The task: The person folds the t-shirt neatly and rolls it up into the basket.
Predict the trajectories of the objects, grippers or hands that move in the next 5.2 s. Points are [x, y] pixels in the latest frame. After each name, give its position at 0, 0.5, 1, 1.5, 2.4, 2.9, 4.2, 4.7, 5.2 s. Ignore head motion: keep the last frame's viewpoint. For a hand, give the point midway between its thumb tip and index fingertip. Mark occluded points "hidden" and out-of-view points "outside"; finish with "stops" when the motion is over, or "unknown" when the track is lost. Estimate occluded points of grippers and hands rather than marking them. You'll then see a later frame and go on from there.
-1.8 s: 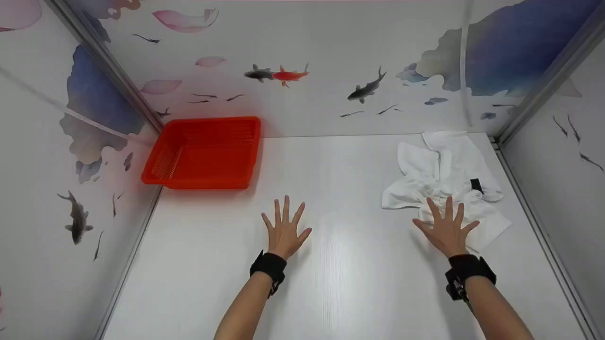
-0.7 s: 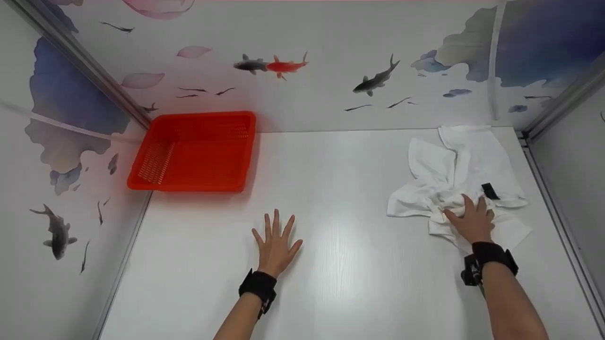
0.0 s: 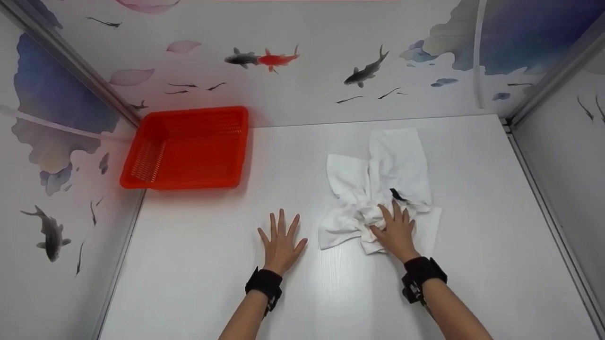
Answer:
white t-shirt: [379, 190] [349, 208] [344, 211] [346, 212] [359, 206] [358, 206] [359, 213] [357, 209] [358, 208]
left hand: [307, 227] [299, 223] [295, 202] [302, 198] [273, 168] [299, 188] [295, 194] [292, 184] [284, 219]
right hand: [379, 217] [352, 232] [393, 200] [396, 195] [443, 163] [409, 183] [412, 197] [409, 192] [441, 216]

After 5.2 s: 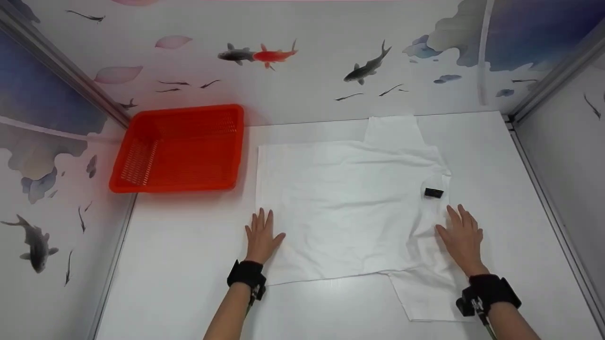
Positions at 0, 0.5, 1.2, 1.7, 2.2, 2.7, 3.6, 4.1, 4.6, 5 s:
left hand: [283, 222] [271, 261] [256, 274] [255, 273] [255, 281] [255, 273] [257, 225] [260, 223] [274, 225] [322, 235]
right hand: [445, 217] [464, 254] [458, 273] [453, 275] [447, 287] [456, 281] [450, 227] [445, 224] [455, 230] [453, 249]

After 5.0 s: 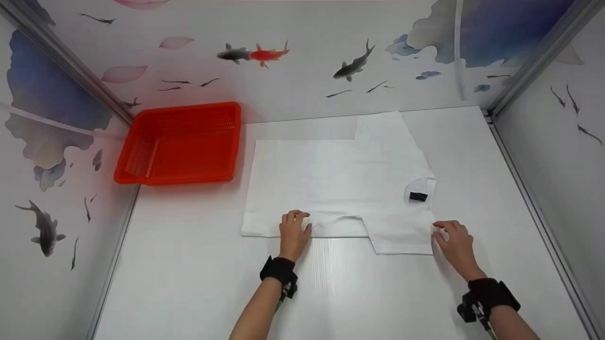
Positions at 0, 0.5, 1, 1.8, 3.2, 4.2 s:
left hand: [315, 220] [378, 243] [384, 248] [380, 208] [364, 180] [337, 183]
right hand: [437, 229] [430, 249] [430, 247] [429, 204] [404, 168] [405, 173]

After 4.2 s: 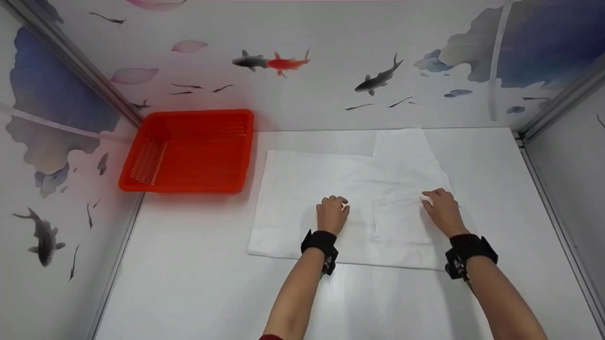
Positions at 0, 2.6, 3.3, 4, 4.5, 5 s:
white t-shirt: [357, 206] [356, 207] [358, 220] stops
left hand: [352, 204] [269, 166] [264, 182] [265, 190] [265, 196] [280, 189]
right hand: [426, 199] [449, 170] [448, 192] [450, 184] unknown

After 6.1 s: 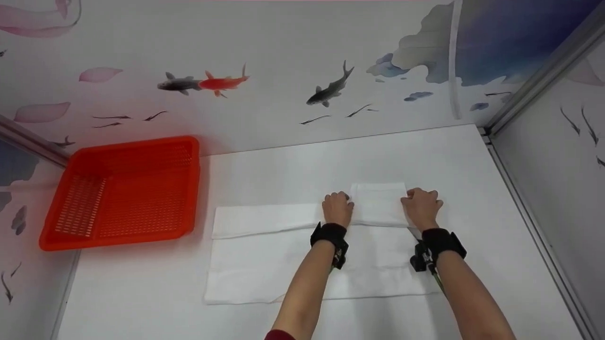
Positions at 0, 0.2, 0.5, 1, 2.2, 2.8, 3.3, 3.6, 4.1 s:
left hand: [354, 202] [355, 202] [360, 203] [359, 220] [337, 259] [270, 240] [261, 254] [260, 269] [277, 299]
right hand: [408, 197] [408, 197] [407, 197] [412, 226] [420, 276] [355, 283] [340, 275] [343, 265] [355, 252]

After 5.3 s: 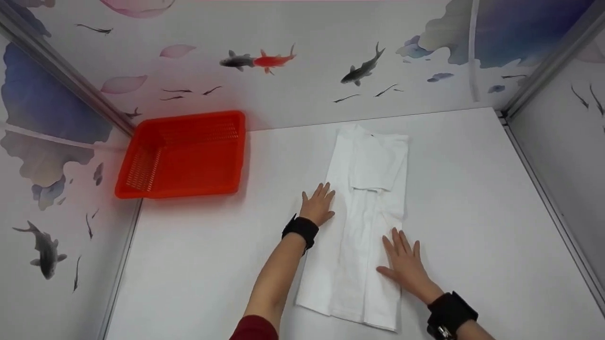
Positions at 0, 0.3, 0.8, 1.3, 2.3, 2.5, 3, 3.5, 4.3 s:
white t-shirt: [360, 222] [362, 223] [355, 218] [351, 213] [352, 213] [352, 213] [352, 214] [352, 214] [349, 199]
left hand: [338, 204] [344, 206] [335, 207] [331, 205] [338, 296] [334, 312] [325, 306] [323, 300] [319, 250]
right hand: [385, 251] [386, 263] [391, 255] [391, 245] [412, 299] [416, 300] [413, 300] [411, 294] [400, 241]

